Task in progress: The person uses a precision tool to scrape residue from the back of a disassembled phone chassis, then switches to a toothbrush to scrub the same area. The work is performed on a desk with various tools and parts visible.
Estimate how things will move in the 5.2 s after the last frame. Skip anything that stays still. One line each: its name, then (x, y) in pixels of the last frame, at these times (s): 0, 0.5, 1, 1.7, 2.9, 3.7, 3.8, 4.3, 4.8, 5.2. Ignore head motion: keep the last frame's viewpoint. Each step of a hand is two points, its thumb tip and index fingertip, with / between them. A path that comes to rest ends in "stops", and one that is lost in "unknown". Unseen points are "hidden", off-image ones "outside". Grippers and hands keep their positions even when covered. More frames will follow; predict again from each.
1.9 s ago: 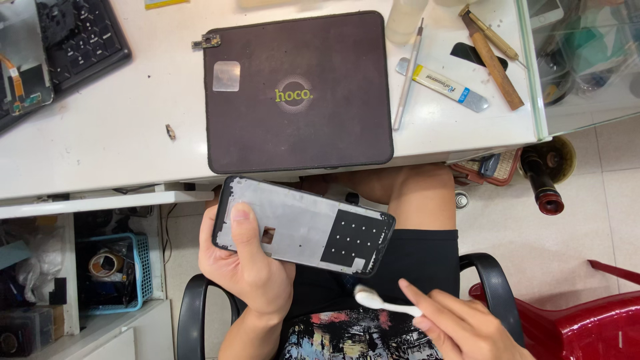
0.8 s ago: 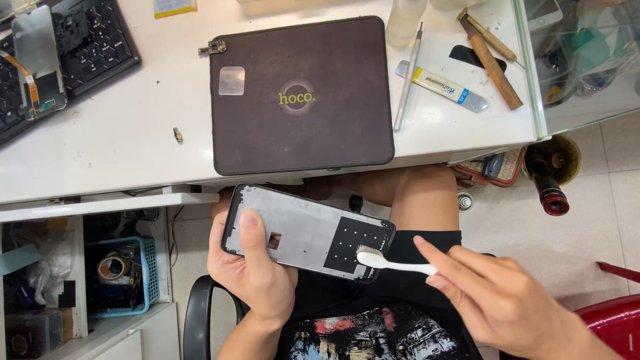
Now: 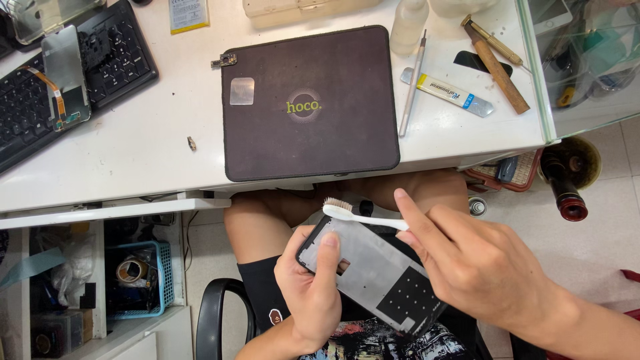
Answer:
silver and black phone chassis: (372, 275) (382, 293) (379, 303) (377, 318) (377, 305) (382, 303) (385, 304) (384, 302) (377, 296) (377, 299)
white toothbrush: (400, 225) (427, 238) (426, 236) (435, 247) (417, 262) (422, 271) (420, 254) (426, 266) (420, 266) (415, 262)
left hand: (330, 237)/(339, 235) (342, 246)/(351, 251) (354, 253)/(358, 264) (365, 275)/(362, 287) (358, 253)/(360, 261) (362, 251)/(362, 259) (369, 256)/(367, 263) (364, 249)/(364, 259) (360, 249)/(360, 259) (359, 250)/(357, 262)
right hand: (412, 243)/(407, 192) (436, 256)/(425, 206) (451, 252)/(431, 200) (461, 260)/(434, 211) (423, 281)/(421, 235) (422, 279)/(425, 235) (423, 275)/(426, 230) (429, 281)/(429, 238) (430, 287)/(430, 244) (424, 284)/(425, 239)

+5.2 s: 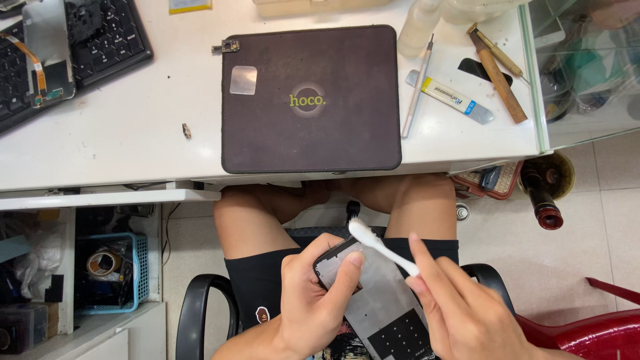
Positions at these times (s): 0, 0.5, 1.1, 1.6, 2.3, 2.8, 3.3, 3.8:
silver and black phone chassis: (376, 304) (367, 314) (381, 326) (379, 330) (332, 255) (326, 250) (317, 240) (311, 209)
white toothbrush: (412, 269) (438, 288) (425, 262) (429, 269) (452, 307) (450, 296) (432, 341) (397, 227)
left hand: (359, 255)/(357, 266) (360, 262)/(361, 268) (385, 279)/(382, 283) (381, 281)/(381, 281) (295, 225)/(301, 225) (278, 225)/(284, 224) (258, 225)/(266, 222) (261, 228)/(257, 213)
right hand: (420, 290)/(422, 247) (435, 299)/(429, 251) (444, 283)/(426, 236) (448, 287)/(431, 236) (456, 312)/(453, 280) (450, 312)/(448, 276) (434, 338)/(429, 306) (368, 239)/(359, 239)

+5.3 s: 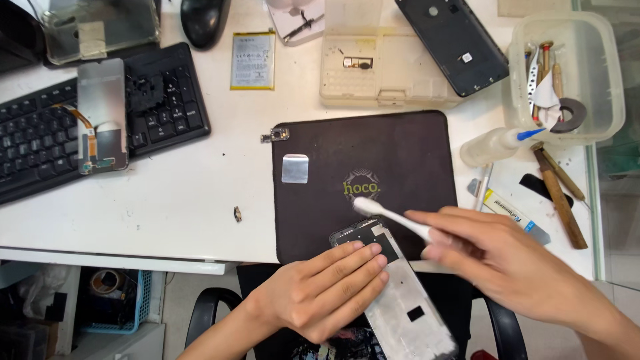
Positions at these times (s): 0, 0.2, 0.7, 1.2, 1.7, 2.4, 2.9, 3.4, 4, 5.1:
silver and black phone chassis: (393, 290) (391, 286) (387, 277) (389, 279) (384, 279) (382, 276) (379, 274) (386, 264) (387, 266) (372, 263)
white toothbrush: (422, 231) (439, 233) (452, 240) (421, 250) (418, 232) (432, 217) (463, 248) (457, 312) (572, 303) (511, 182)
silver precision knife: (482, 190) (482, 190) (482, 190) (482, 190) (482, 190) (482, 190) (482, 190) (482, 190) (482, 190) (511, 250)
left hand: (367, 295)/(384, 266) (365, 291)/(383, 261) (367, 277)/(382, 256) (368, 276)/(382, 257) (367, 276)/(381, 259) (370, 274)/(380, 256) (367, 271)/(378, 254) (366, 257)/(380, 245) (363, 252)/(378, 238) (360, 262)/(372, 244)
right hand: (425, 251)/(407, 215) (450, 256)/(430, 213) (461, 262)/(443, 220) (439, 268)/(417, 229) (445, 244)/(411, 211) (449, 233)/(426, 203) (471, 262)/(454, 230) (469, 339)/(463, 297) (549, 296)/(566, 270) (481, 238)/(473, 221)

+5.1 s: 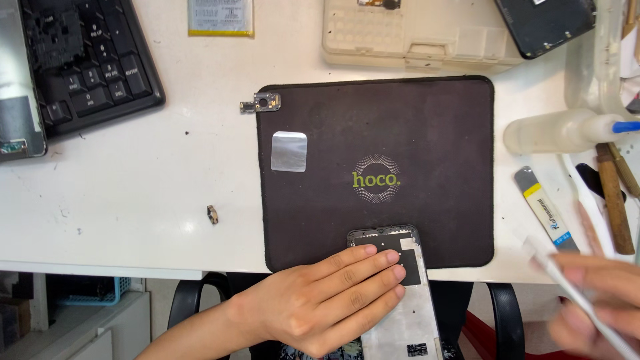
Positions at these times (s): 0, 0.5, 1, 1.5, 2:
silver precision knife: (580, 303) (475, 270) (458, 267) (456, 265) (453, 257)
right hand: (534, 274)/(527, 250) (443, 260)/(437, 247) (427, 269)/(428, 252) (424, 265)/(423, 248) (424, 255)/(418, 242)

